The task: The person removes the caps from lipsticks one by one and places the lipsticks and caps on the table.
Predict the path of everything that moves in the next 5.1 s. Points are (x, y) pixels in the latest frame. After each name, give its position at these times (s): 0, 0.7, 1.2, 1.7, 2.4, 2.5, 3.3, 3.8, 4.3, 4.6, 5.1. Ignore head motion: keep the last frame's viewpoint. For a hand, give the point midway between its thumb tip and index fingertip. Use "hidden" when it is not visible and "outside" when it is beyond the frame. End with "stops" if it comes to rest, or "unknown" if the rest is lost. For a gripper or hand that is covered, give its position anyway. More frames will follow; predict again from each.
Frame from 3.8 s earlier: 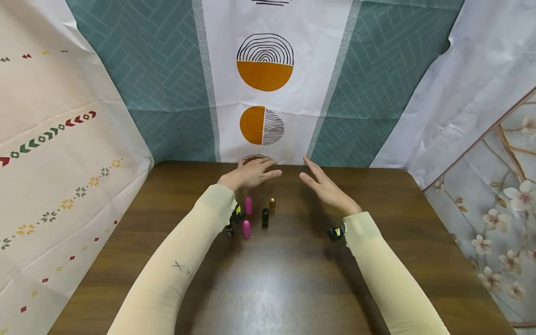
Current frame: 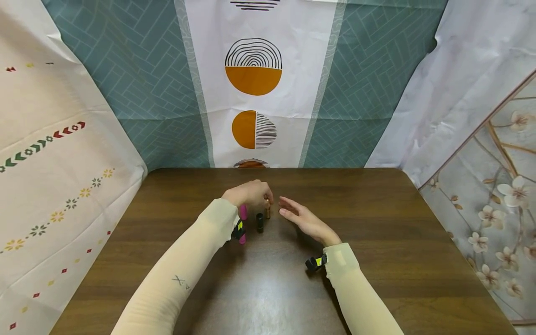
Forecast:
small rounded gold lipstick cap: (267, 202) (272, 195) (280, 194) (285, 188) (286, 185) (285, 184) (285, 176) (285, 174) (280, 170) (281, 172) (282, 174)
gold lipstick tube: (267, 211) (274, 204) (278, 205) (282, 200) (285, 198) (284, 197) (285, 191) (285, 188) (285, 193) (286, 191) (295, 186)
left hand: (269, 206) (275, 197) (282, 194) (288, 188) (291, 184) (289, 183) (289, 175) (289, 171) (281, 162) (283, 164) (286, 167)
right hand: (278, 205) (276, 205) (277, 206) (280, 202) (282, 200) (282, 199) (283, 192) (283, 189) (283, 195) (284, 194) (292, 189)

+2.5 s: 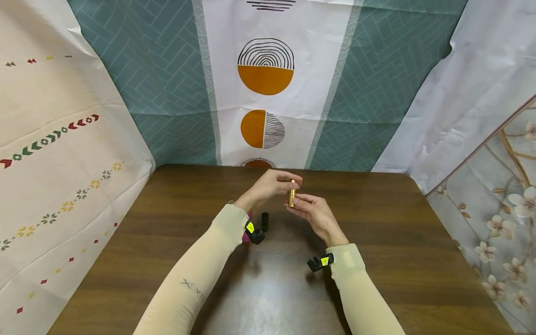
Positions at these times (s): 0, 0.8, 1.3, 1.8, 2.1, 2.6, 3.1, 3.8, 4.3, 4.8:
small rounded gold lipstick cap: (293, 184) (293, 177) (293, 174) (288, 170) (289, 173) (290, 174) (296, 182) (314, 186) (320, 191) (324, 198)
gold lipstick tube: (291, 197) (292, 191) (293, 188) (292, 193) (293, 191) (302, 186) (312, 183) (331, 183) (338, 189) (340, 194)
left hand: (297, 184) (297, 175) (298, 172) (290, 163) (291, 165) (294, 168) (301, 176) (319, 180) (325, 187) (327, 194)
right hand: (289, 199) (290, 192) (290, 189) (290, 195) (291, 194) (299, 190) (310, 186) (329, 185) (335, 191) (339, 196)

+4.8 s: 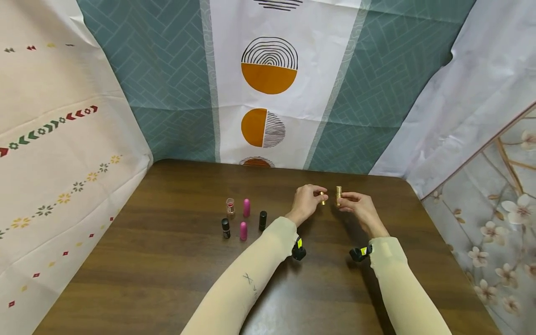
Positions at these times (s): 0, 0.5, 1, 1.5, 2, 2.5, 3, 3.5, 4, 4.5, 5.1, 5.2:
left hand: (326, 194) (329, 195) (327, 200) (326, 203) (327, 205) (328, 199) (329, 190) (325, 184) (321, 178) (315, 175) (304, 177) (302, 177)
right hand: (337, 197) (337, 199) (335, 204) (333, 207) (332, 208) (334, 206) (335, 193) (337, 182) (334, 176) (331, 175) stops

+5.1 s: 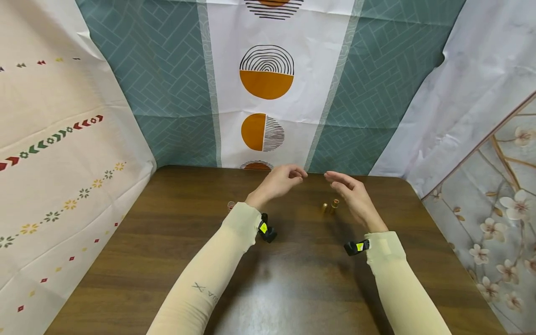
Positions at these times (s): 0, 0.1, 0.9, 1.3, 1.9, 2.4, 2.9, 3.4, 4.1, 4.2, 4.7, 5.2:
left hand: (302, 178) (300, 179) (286, 191) (284, 193) (278, 197) (275, 202) (274, 208) (272, 216) (269, 219) (268, 219) (268, 217) (272, 210)
right hand: (328, 178) (328, 178) (318, 184) (314, 188) (303, 196) (298, 201) (295, 205) (290, 208) (285, 216) (284, 216) (281, 218) (276, 221)

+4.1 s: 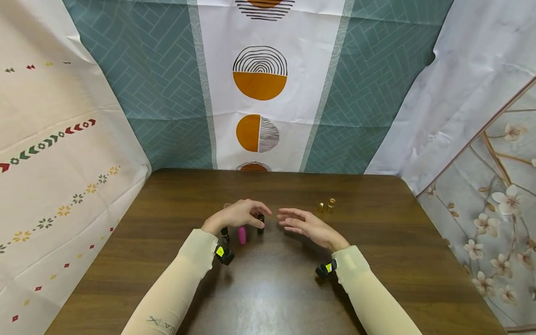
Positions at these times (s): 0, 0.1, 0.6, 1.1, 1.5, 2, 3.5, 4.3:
black lipstick cap: (260, 221) (260, 221) (261, 220) (265, 215) (268, 210) (272, 210) (276, 206) (278, 203)
black and copper lipstick body: (260, 231) (260, 231) (261, 231) (266, 228) (270, 224) (273, 222) (276, 218) (278, 215)
left hand: (265, 220) (264, 220) (264, 218) (267, 211) (271, 205) (276, 202) (279, 196) (280, 192)
right hand: (281, 216) (280, 217) (277, 219) (272, 221) (269, 221) (269, 222) (273, 217) (274, 214)

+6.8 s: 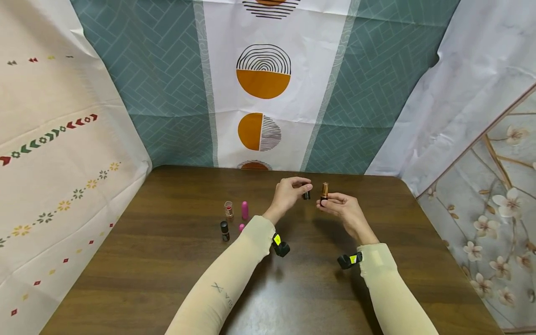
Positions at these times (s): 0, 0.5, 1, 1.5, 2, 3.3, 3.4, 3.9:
black lipstick cap: (306, 193) (309, 201) (313, 207) (316, 211) (320, 210) stops
black and copper lipstick body: (324, 194) (329, 195) (335, 197) (340, 199) (338, 207) (336, 211) stops
left hand: (310, 184) (313, 194) (316, 200) (321, 205) (325, 208) (329, 212) (329, 213) (326, 209)
right hand: (320, 199) (325, 200) (331, 202) (334, 205) (334, 212) stops

